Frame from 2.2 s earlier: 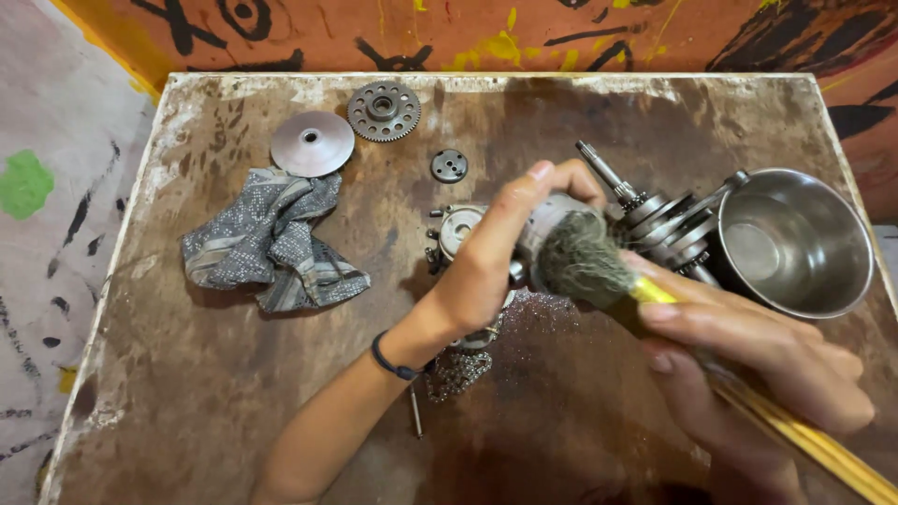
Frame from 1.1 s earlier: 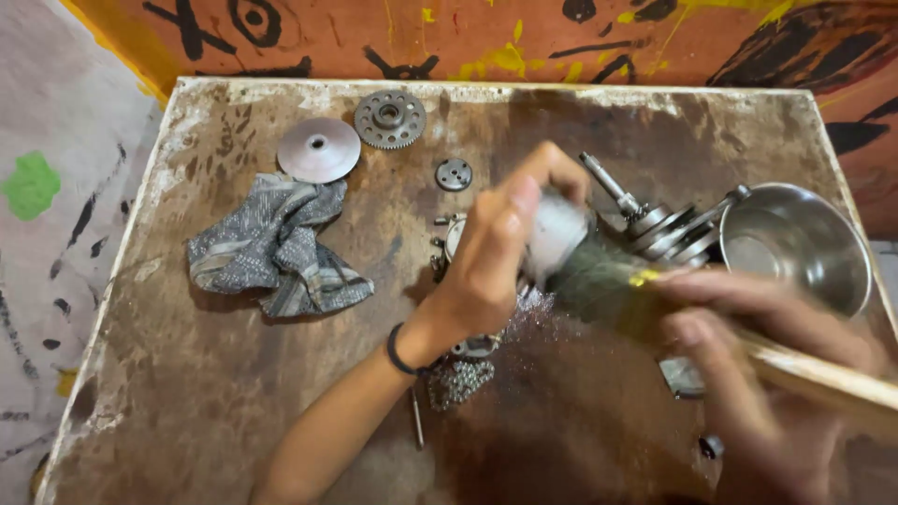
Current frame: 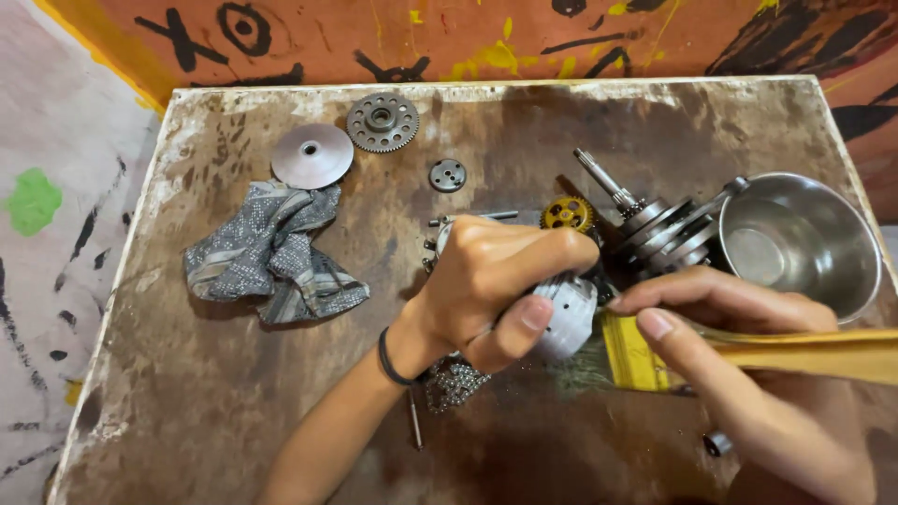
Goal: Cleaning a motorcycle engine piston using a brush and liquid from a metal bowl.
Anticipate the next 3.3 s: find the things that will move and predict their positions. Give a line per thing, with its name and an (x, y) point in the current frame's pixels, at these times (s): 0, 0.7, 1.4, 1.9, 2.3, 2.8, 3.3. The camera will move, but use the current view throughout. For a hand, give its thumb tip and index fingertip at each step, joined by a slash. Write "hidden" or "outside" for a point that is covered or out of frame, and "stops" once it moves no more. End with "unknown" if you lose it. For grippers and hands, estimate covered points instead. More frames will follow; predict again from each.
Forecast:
silver engine piston: (564, 316) (554, 276) (572, 262) (575, 255) (569, 262) (574, 267) (571, 277)
yellow-handled paintbrush: (681, 353) (727, 359) (711, 341) (671, 377) (713, 343) (725, 340) (740, 357)
left hand: (551, 303)/(574, 266) (528, 227)/(573, 249) (551, 198)/(593, 247) (555, 186)/(589, 226) (544, 194)/(576, 246) (550, 207)/(578, 241) (558, 193)/(588, 240)
right hand: (656, 321)/(635, 300) (786, 343)/(775, 320) (690, 344)/(674, 324) (663, 370)/(649, 344) (706, 334)/(703, 311) (724, 329)/(712, 299) (741, 352)/(716, 327)

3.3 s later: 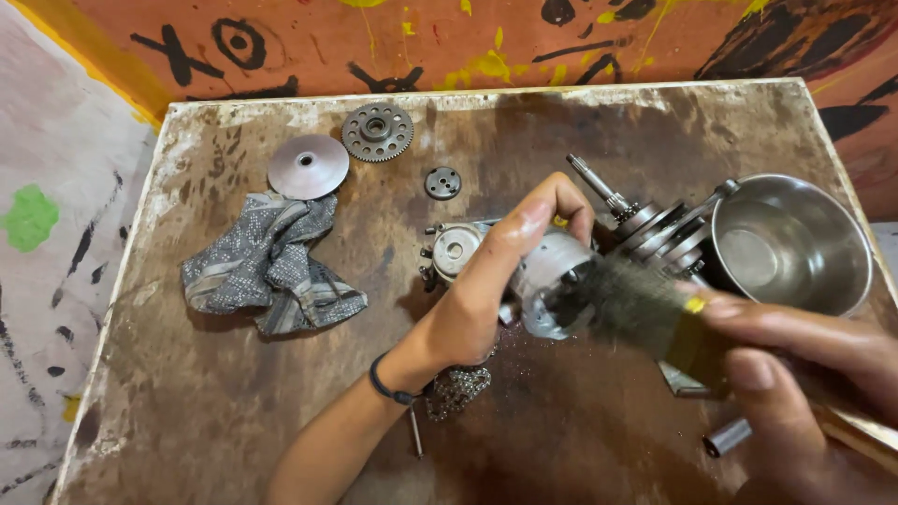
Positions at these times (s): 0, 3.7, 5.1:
silver engine piston: (554, 285) (562, 256) (567, 284)
yellow-handled paintbrush: (723, 358) (674, 366) hidden
left hand: (538, 204)/(571, 247) (563, 204)/(600, 223) (529, 210)/(582, 239)
right hand: (724, 353)/(699, 329) (708, 343)/(715, 302) unknown

